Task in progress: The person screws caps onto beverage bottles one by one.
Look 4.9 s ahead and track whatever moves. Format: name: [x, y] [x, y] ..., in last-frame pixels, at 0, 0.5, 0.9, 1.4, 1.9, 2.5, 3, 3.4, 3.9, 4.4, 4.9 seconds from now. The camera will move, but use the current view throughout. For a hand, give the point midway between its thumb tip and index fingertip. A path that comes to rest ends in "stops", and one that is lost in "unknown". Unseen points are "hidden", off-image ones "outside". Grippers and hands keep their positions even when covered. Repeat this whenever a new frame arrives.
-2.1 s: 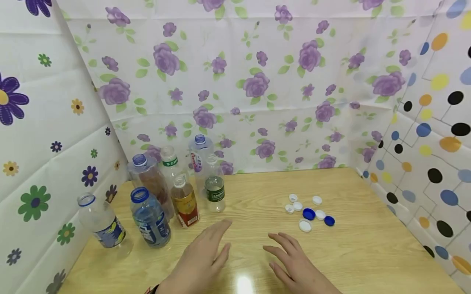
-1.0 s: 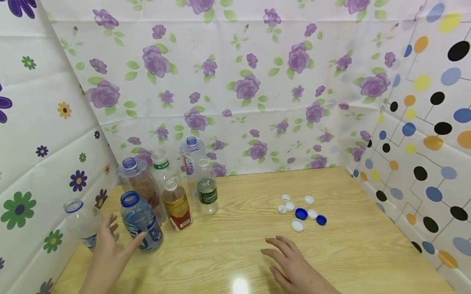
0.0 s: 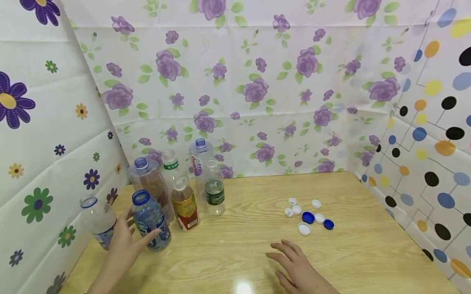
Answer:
blue sports drink bottle: [151, 221] [152, 223] [156, 226] [195, 227] [231, 223] [246, 233] stops
left hand: [145, 214] [148, 212] [153, 213] [194, 213] [231, 209] [247, 219] [247, 222] [246, 217] stops
right hand: [264, 258] [264, 258] [265, 259] [265, 263] [262, 258] [261, 245] [259, 226] [276, 199] [287, 199] [298, 210] [300, 213]

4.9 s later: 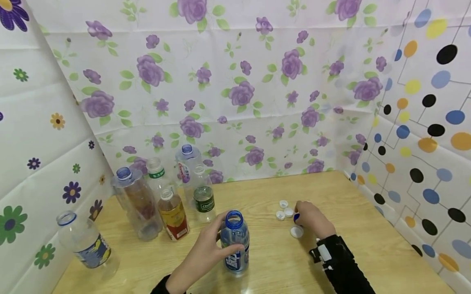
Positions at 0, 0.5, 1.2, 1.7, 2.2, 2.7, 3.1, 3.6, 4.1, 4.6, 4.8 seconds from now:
large blue bottle cap: [297, 218] [298, 218] [298, 218] [293, 217] [266, 212] [246, 218] [238, 209] [234, 211] [236, 212] stops
right hand: [291, 215] [292, 217] [293, 219] [288, 216] [259, 211] [237, 216] [231, 208] [230, 212] [230, 216] stops

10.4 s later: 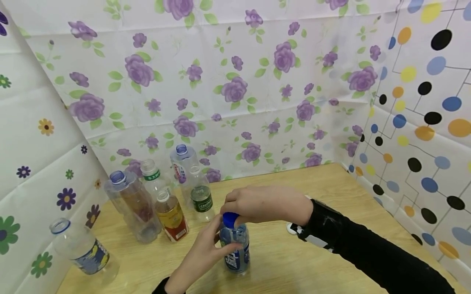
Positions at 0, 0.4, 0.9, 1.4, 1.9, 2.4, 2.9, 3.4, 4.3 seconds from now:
blue sports drink bottle: [235, 244] [235, 243] [235, 245] [235, 245] [235, 244] [234, 243] [234, 242] [236, 224] [240, 177]
large blue bottle cap: [231, 219] [232, 217] [232, 218] [230, 221] [231, 219] [232, 217] [231, 217] [238, 202] [238, 155]
left hand: [236, 222] [235, 222] [235, 221] [235, 222] [235, 222] [234, 223] [234, 222] [239, 209] [236, 162]
right hand: [226, 219] [228, 220] [228, 220] [227, 221] [226, 221] [242, 227] [255, 246] [258, 248] [264, 242]

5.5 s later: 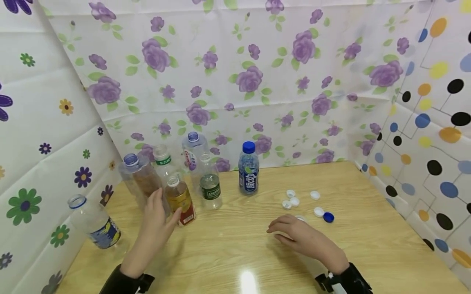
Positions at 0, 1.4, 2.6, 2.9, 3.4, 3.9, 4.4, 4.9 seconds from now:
tea bottle with yellow and red label: [180, 201] [183, 205] [242, 230] stops
left hand: [170, 196] [178, 193] [244, 217] stops

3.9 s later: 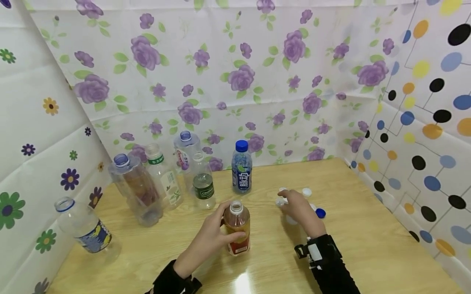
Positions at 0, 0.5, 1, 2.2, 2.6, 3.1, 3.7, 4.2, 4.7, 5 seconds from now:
small white bottle cap: [280, 203] [278, 202] [280, 207] [243, 195] [239, 193] [239, 195] [236, 203] stops
right hand: [276, 199] [271, 200] [271, 206] [238, 195] [237, 197] [237, 201] [234, 208] stops

